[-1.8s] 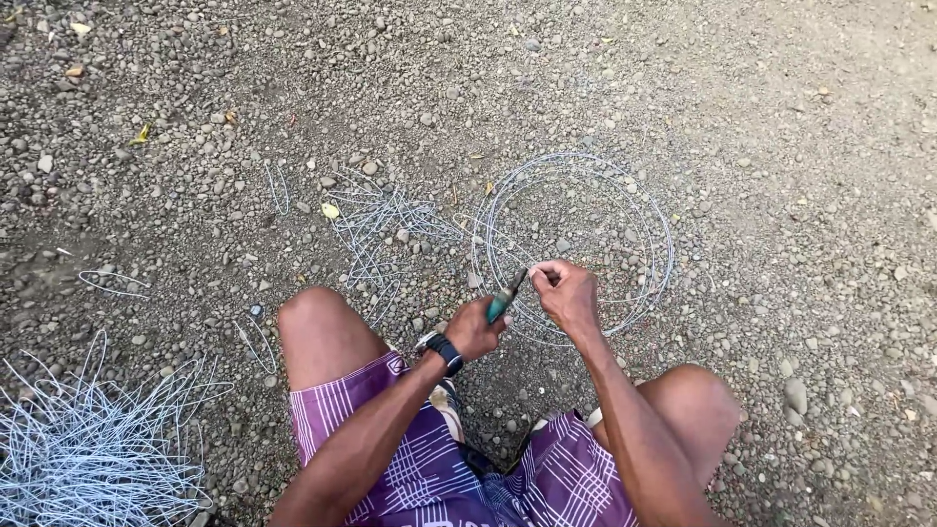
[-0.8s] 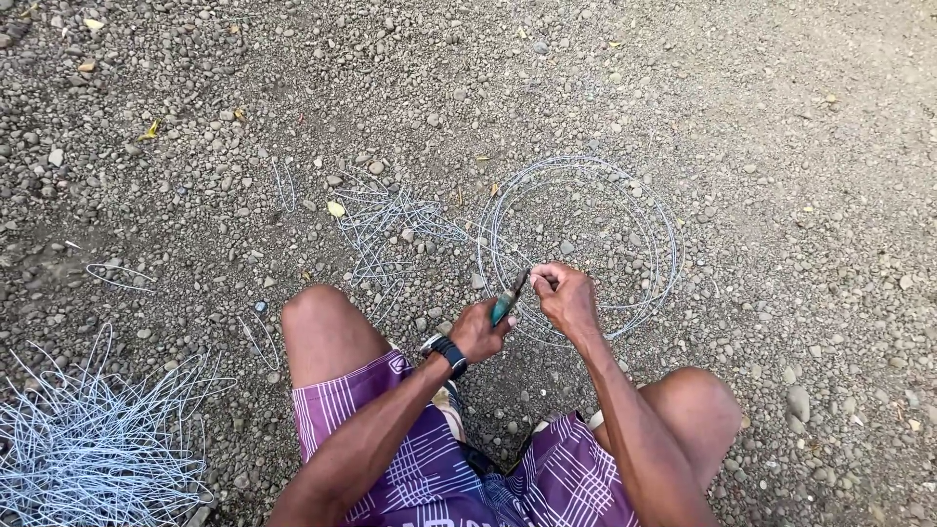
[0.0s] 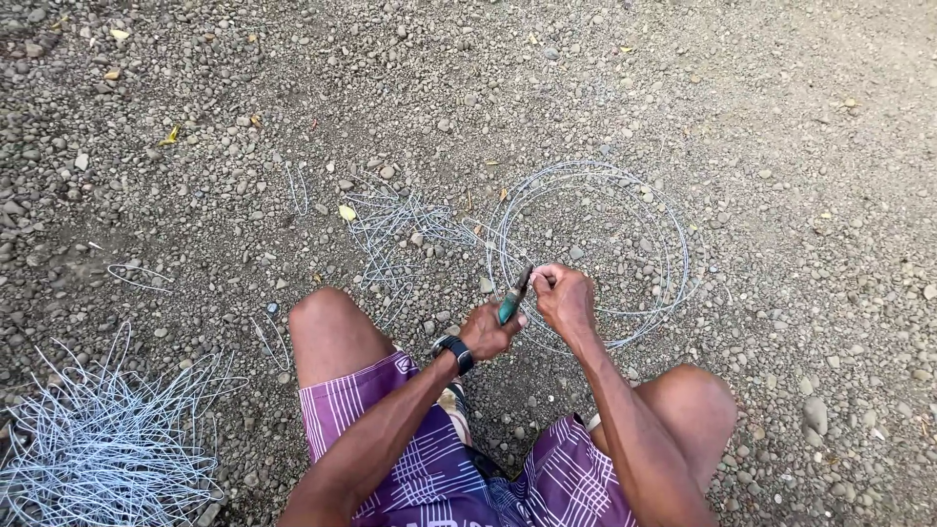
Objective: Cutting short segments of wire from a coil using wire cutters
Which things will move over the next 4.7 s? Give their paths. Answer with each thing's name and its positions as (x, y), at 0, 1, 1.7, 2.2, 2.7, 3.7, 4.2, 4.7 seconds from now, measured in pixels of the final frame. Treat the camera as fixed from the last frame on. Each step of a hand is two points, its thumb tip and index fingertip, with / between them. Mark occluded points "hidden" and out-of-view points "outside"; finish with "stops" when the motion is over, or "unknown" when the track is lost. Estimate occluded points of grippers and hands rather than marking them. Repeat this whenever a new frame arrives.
green-handled wire cutters: (512, 300) (499, 285) (436, 243) (430, 248) (438, 244) (449, 237) (479, 260) (489, 273)
coil of thin silver wire: (590, 256) (586, 258) (590, 255) (596, 265) (586, 257) (567, 243) (574, 256) (579, 250)
left hand: (523, 315)/(513, 318) (506, 312)/(495, 310) (455, 254)/(447, 257) (449, 253)/(454, 266) (455, 247)/(460, 265) (475, 245)/(472, 246) (497, 252)/(502, 257) (503, 260)/(507, 273)
right hand: (537, 282)/(534, 281) (541, 282)/(532, 286) (755, 240)/(755, 241) unknown

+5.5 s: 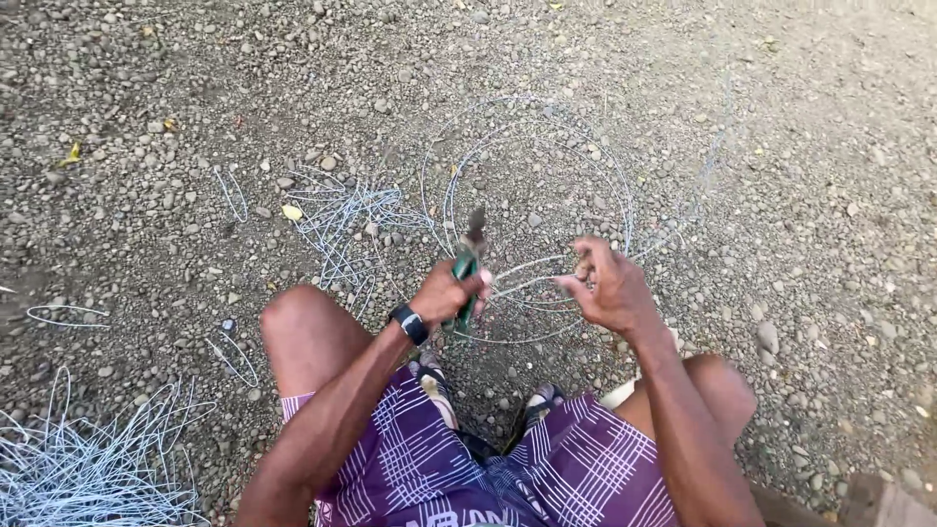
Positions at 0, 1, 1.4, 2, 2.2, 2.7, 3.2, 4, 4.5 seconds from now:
green-handled wire cutters: (468, 263) (494, 277) (490, 278) (432, 267) (416, 256) (426, 262) (453, 267) (476, 290) (490, 294)
left hand: (490, 271)/(484, 286) (495, 302)/(482, 305) (499, 305)/(486, 309) (428, 288)/(421, 285) (430, 279)/(420, 278) (445, 264)/(442, 265) (473, 265)/(474, 268) (491, 305)/(484, 309) (491, 318)/(482, 311)
right hand: (555, 281)/(576, 247) (527, 267)/(521, 258) (522, 267)/(514, 260) (513, 293)/(502, 290) (526, 279)/(516, 274) (517, 278)/(513, 248) (496, 298)/(499, 299) (555, 292)/(568, 282) (552, 273)/(550, 260)

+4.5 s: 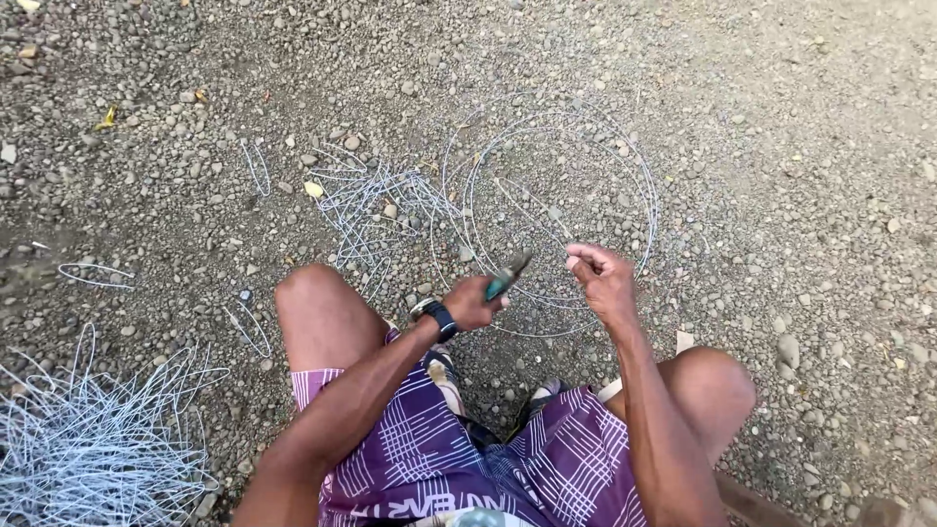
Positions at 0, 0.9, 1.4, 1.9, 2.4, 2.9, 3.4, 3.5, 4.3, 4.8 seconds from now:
green-handled wire cutters: (504, 281) (509, 278) (504, 279) (468, 250) (417, 221) (467, 255) (474, 251) (473, 250) (492, 293) (462, 253)
coil of thin silver wire: (556, 214) (554, 222) (551, 219) (551, 215) (544, 223) (550, 220) (551, 218) (548, 216) (552, 193) (545, 209)
left hand: (502, 305)/(494, 298) (511, 298)/(498, 297) (510, 301)/(497, 306) (460, 276)/(456, 266) (429, 243)/(425, 243) (488, 263)/(484, 259) (501, 253)/(499, 256) (495, 249)/(494, 252) (506, 313)/(499, 316) (477, 276)/(468, 274)
right hand: (568, 264)/(567, 250) (539, 265)/(537, 256) (535, 269)/(532, 260) (541, 282)/(535, 287) (558, 266)/(546, 263) (525, 255)/(515, 241) (500, 254)/(516, 241) (500, 266)/(510, 256) (549, 275)/(580, 248) (578, 257)/(573, 252)

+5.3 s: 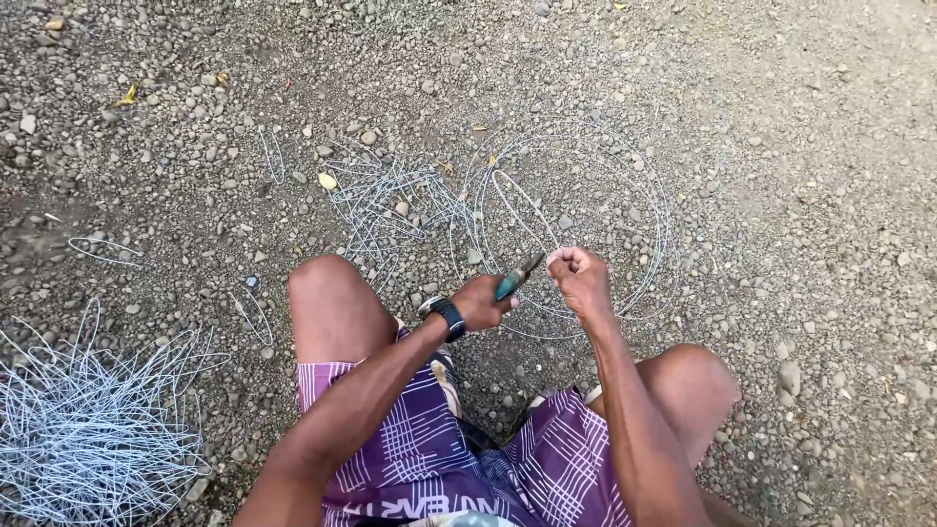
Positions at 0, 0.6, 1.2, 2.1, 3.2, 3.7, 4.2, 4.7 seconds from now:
green-handled wire cutters: (514, 281) (510, 277) (476, 250) (427, 226) (449, 228) (405, 194) (407, 239) (456, 247)
coil of thin silver wire: (568, 234) (567, 228) (566, 239) (567, 235) (570, 238) (548, 220) (551, 211) (559, 209)
left hand: (513, 308)/(501, 303) (510, 309)/(499, 303) (475, 278)/(472, 274) (435, 238)/(433, 239) (461, 241)/(460, 245) (417, 222)/(420, 218) (420, 256)/(415, 261) (463, 260)/(451, 261)
right hand: (549, 265)/(549, 260) (539, 270)/(534, 268) (527, 263)/(523, 268) (609, 239)/(599, 226) (570, 223)/(564, 197) (788, 218)/(791, 188) (727, 240)/(718, 231) (774, 265)/(773, 251)

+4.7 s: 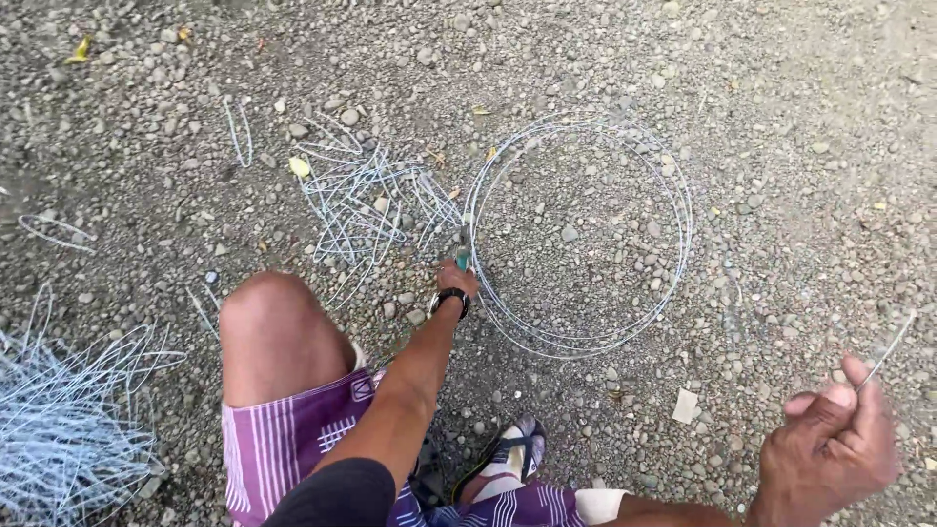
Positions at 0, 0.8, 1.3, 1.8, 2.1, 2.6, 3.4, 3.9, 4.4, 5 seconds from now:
green-handled wire cutters: (463, 255) (525, 225) (627, 186) (493, 281) (470, 261) (425, 246) (433, 271) (483, 293) (586, 258) (517, 327)
coil of thin silver wire: (580, 239) (590, 237) (559, 280) (504, 280) (502, 283) (538, 284) (544, 281) (583, 291) (626, 313) (574, 308)
left hand: (469, 270)/(456, 269) (534, 208)/(540, 217) (621, 153)/(636, 158) (511, 275)/(521, 294) (471, 236)/(481, 243) (450, 258)/(438, 255) (439, 286)/(429, 285) (485, 263)/(503, 273) (612, 269)/(605, 274) (535, 318)/(534, 327)
right hand: (849, 382)/(850, 360) (817, 388)/(826, 363) (913, 409)/outside (508, 365)/(502, 356) (540, 351)/(527, 351) (684, 356)/(683, 345) outside outside outside (853, 363)/(841, 366)

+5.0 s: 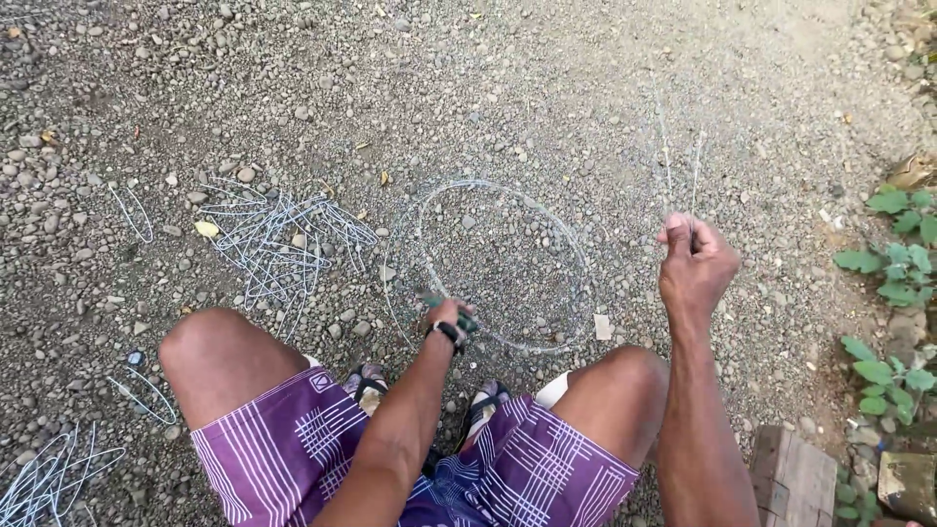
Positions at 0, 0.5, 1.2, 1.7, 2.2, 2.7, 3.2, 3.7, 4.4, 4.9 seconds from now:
green-handled wire cutters: (451, 313) (379, 255) (382, 251) (360, 245) (359, 244) (406, 278) (374, 237) (429, 272) (435, 277) (397, 270)
coil of thin silver wire: (490, 268) (507, 273) (500, 292) (499, 300) (500, 296) (511, 282) stops
left hand: (464, 301)/(466, 309) (398, 257)/(402, 261) (399, 237)/(408, 244) (372, 227)/(385, 231) (367, 231)/(377, 232) (428, 290)/(422, 299) (390, 268)/(377, 260) (433, 299)/(421, 295) (444, 300)/(431, 297) (411, 300)/(395, 302)
right hand: (673, 215)/(668, 221) (566, 248)/(559, 233) (450, 288)/(455, 302) (462, 279)/(450, 271) (470, 280)/(463, 277) (473, 261)/(488, 224) (503, 237)/(496, 229) (470, 247)/(467, 241) (464, 257)/(459, 252) (473, 284)/(468, 282)

